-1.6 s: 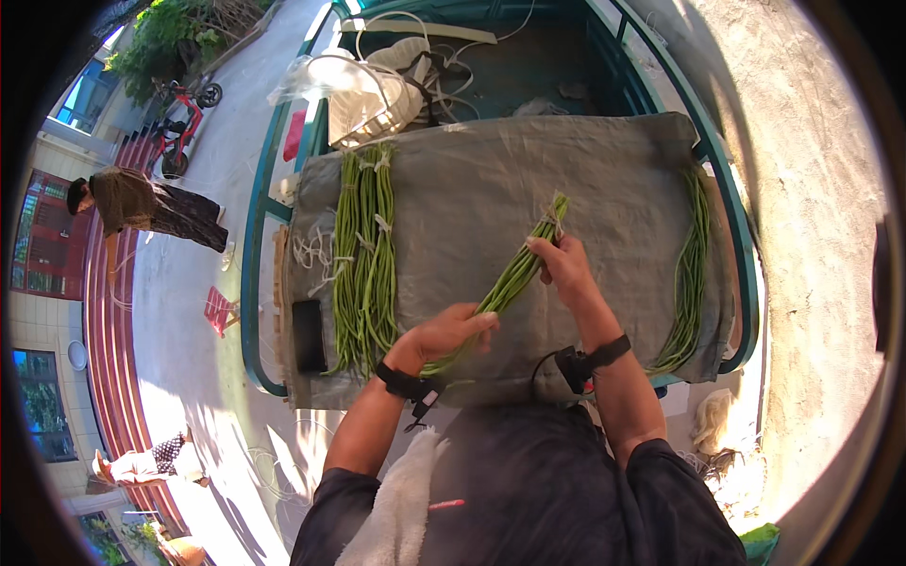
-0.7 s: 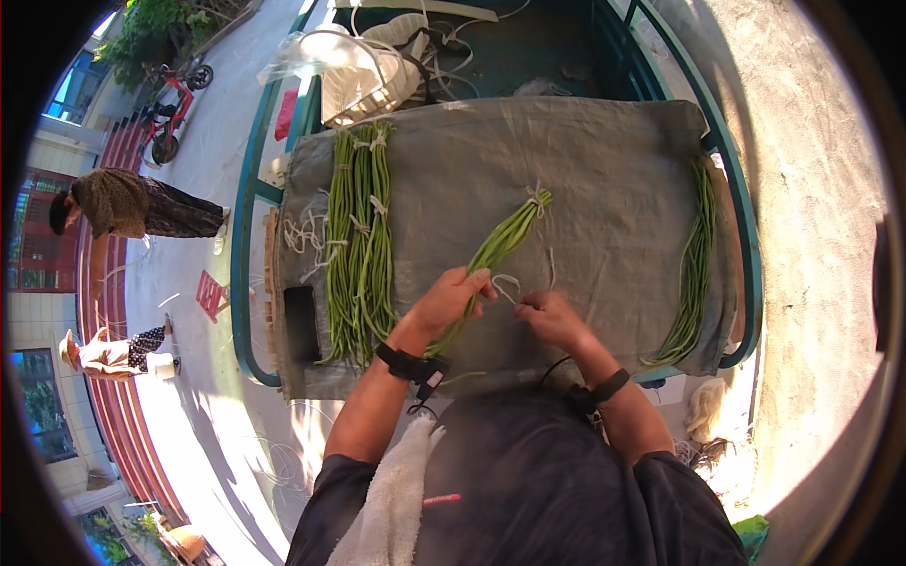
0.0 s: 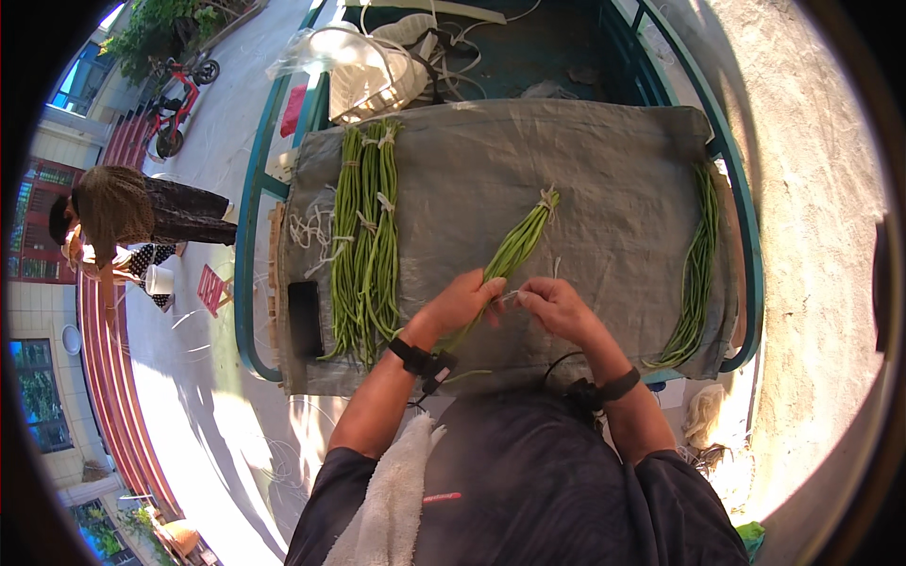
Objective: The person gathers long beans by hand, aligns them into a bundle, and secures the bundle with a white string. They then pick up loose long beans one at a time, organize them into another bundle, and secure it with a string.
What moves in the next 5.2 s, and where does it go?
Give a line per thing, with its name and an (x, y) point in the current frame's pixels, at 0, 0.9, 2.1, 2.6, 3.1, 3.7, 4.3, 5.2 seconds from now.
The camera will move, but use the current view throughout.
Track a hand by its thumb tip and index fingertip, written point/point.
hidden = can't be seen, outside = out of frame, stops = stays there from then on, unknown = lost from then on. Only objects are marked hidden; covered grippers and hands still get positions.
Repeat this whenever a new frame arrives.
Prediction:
tied bundle of long beans: (493, 277) (501, 281) (474, 268) (493, 271) (491, 273) (505, 285) (494, 282) (501, 285)
white string: (511, 294) (490, 274) (471, 251) (484, 261) (487, 272) (504, 292) (496, 286) (503, 282)
left hand: (502, 276)/(503, 289) (506, 291)/(491, 284) (486, 259)/(485, 273) (496, 267)/(500, 278) (497, 270)/(501, 281) (489, 292)/(498, 277) (477, 272)/(477, 268) (491, 275)/(483, 270)
right hand: (522, 292)/(517, 300) (473, 259)/(472, 252) (517, 266)/(516, 266) (514, 274)/(507, 263) (501, 284)/(492, 277) (523, 300)/(523, 295) (516, 297)/(515, 291) (514, 262)/(512, 258)

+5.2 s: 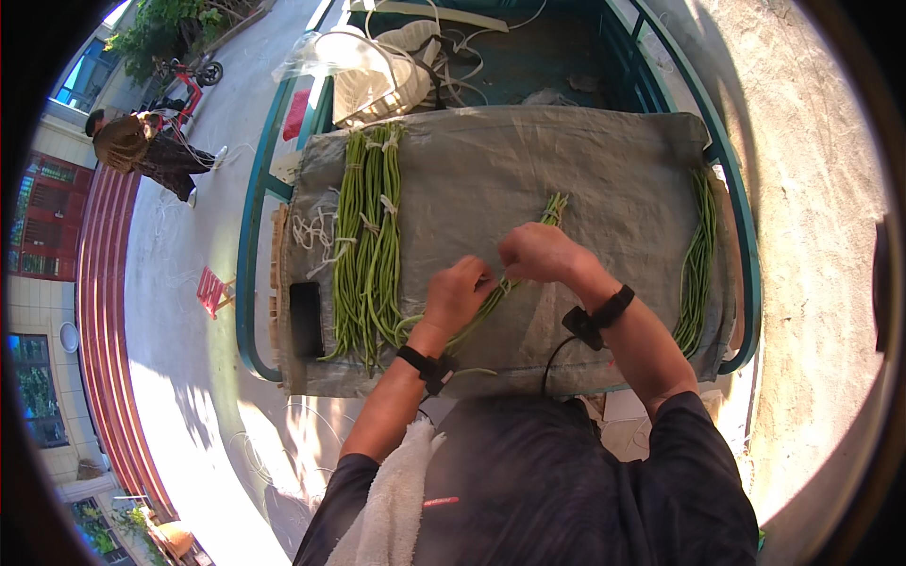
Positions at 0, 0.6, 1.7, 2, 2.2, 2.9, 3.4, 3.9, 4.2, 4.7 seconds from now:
left hand: (493, 277)/(485, 272) (492, 291)/(494, 288) (503, 288)/(499, 279) (505, 284)/(500, 276) (506, 284)/(500, 274) (504, 282)/(490, 261) (503, 288)/(492, 267) (505, 288)/(506, 271) (502, 284)/(497, 265) (496, 284)/(494, 263)
right hand: (516, 264)/(513, 261) (496, 255)/(496, 254) (512, 295)/(514, 279) (505, 291)/(512, 278) (502, 288)/(509, 281) (506, 293)/(507, 280) (507, 293)/(509, 284) (513, 295)/(509, 281) (512, 291)/(509, 284) (504, 299)/(512, 285)

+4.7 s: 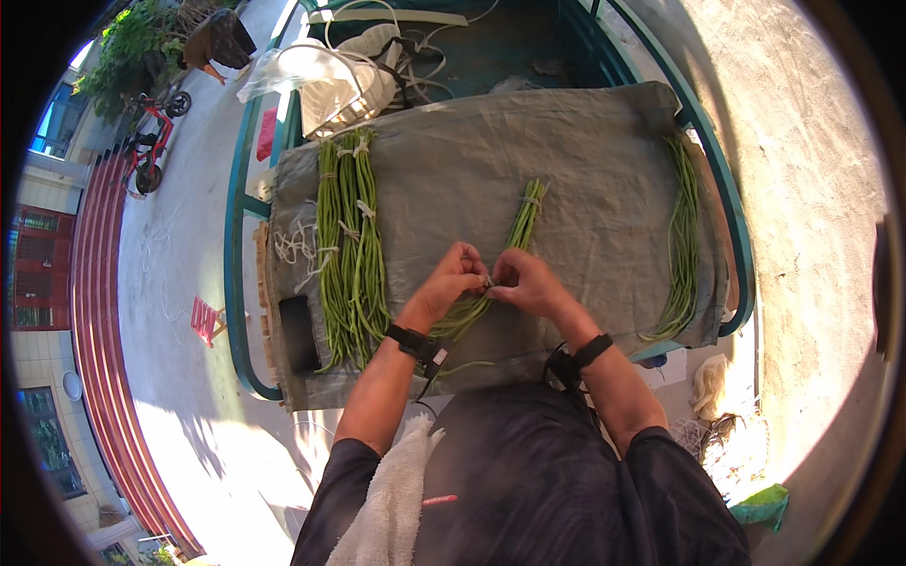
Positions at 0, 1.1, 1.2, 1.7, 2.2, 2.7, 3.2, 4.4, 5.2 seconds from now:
left hand: (483, 274)/(478, 254) (486, 265)/(485, 254) (485, 266)/(484, 256) (491, 273)/(486, 266) (480, 263)/(476, 269) (477, 273)/(472, 268) (471, 279)/(462, 257) (483, 283)/(483, 280) (488, 287)/(485, 285)
right hand: (493, 289)/(500, 274) (508, 283)/(514, 284) (508, 274)/(513, 274) (491, 262)/(493, 255) (490, 278)/(492, 266) (491, 277)/(495, 274) (492, 284)/(497, 283) stops

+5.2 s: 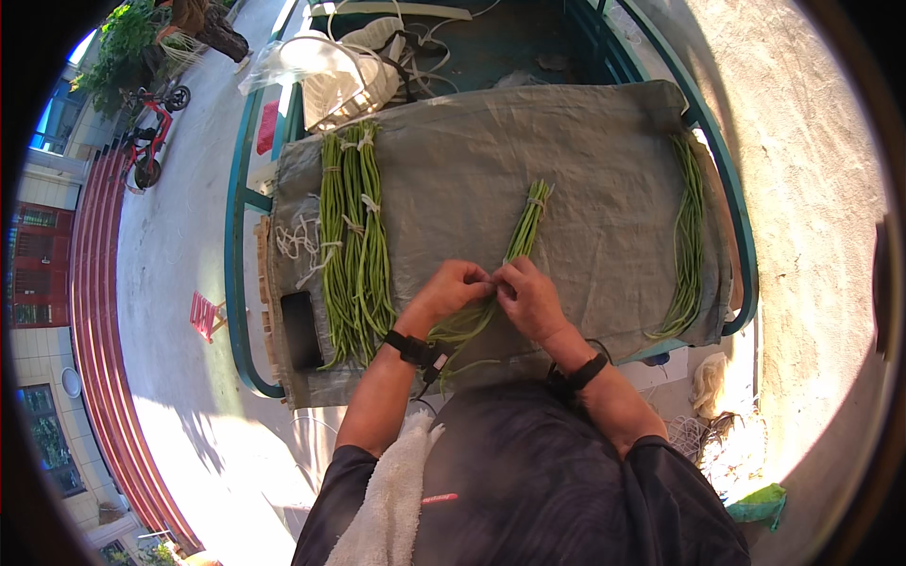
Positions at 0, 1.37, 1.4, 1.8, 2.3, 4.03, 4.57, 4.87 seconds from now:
tied bundle of long beans: (498, 286) (500, 286) (499, 286) (499, 286) (496, 285) (462, 223) (380, 212) (379, 213)
white string: (495, 283) (498, 281) (498, 282) (498, 282) (496, 283) (459, 223) (374, 209) (375, 210)
left hand: (493, 283)/(489, 282) (493, 280)/(494, 279) (493, 280)/(494, 279) (494, 279)/(494, 279) (490, 275)/(488, 274) (470, 327)/(471, 292) (406, 321)/(392, 306) (407, 323)/(382, 307)
right hand: (502, 284)/(500, 277) (505, 285)/(508, 282) (505, 285)/(508, 282) (507, 285)/(505, 281) (510, 287)/(516, 285) (480, 169)/(490, 154) (386, 166)/(397, 150) (393, 177)/(403, 160)

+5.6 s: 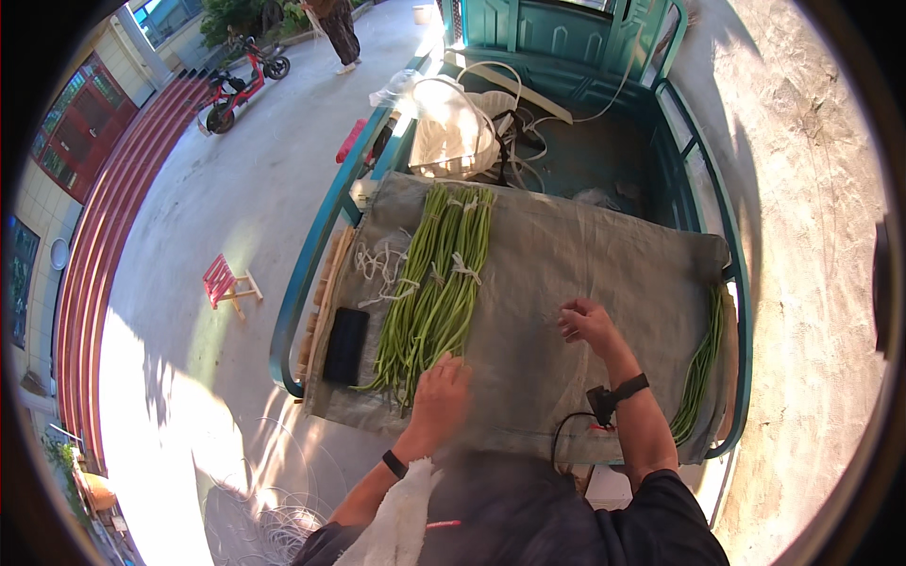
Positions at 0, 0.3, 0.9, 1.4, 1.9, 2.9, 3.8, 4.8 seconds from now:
bunch of loose long beans: (705, 368) (705, 368) (705, 368) (693, 365) (693, 363) (705, 358) (601, 377) (591, 380)
left hand: (464, 387)/(463, 365) (466, 412)/(476, 393) (452, 411)/(455, 409) (478, 425)/(481, 424) (493, 432)/(496, 430) (505, 438)/(507, 434) (545, 383)/(545, 377) (545, 347)/(540, 352)
right hand: (566, 308)/(563, 307) (619, 354)/(616, 352) (645, 360)/(645, 361) (700, 331)/(721, 334) (698, 328)/(715, 329) (703, 318)/(703, 322) (567, 372)/(574, 350) (573, 378)/(579, 371)

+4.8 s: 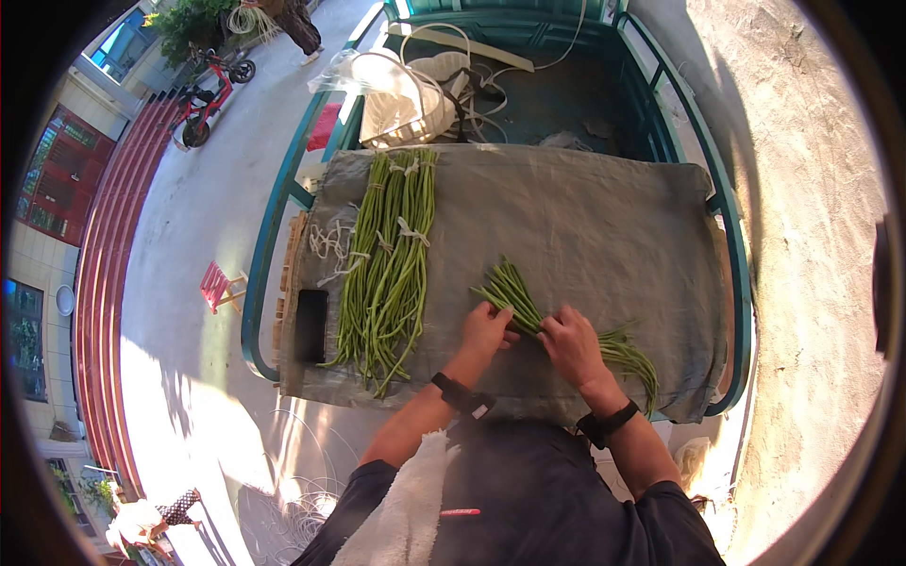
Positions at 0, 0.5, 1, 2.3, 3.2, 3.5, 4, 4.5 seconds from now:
a few long beans: hidden hidden hidden (522, 319) (527, 325) (529, 328) (526, 338) (494, 332)
left hand: (509, 302)/(506, 308) (500, 305)/(501, 306) (493, 309)/(498, 307) (500, 309)/(506, 295) (491, 300)/(502, 288) (489, 301)/(502, 300) (487, 301)/(502, 296) (401, 274)/(408, 272)
right hand: (541, 333)/(546, 325) (549, 321)/(552, 317) (548, 324)/(551, 315) (529, 317)/(526, 307) (524, 326)/(526, 317) (517, 331)/(522, 324) (510, 336)/(513, 326) (606, 370)/(609, 360)

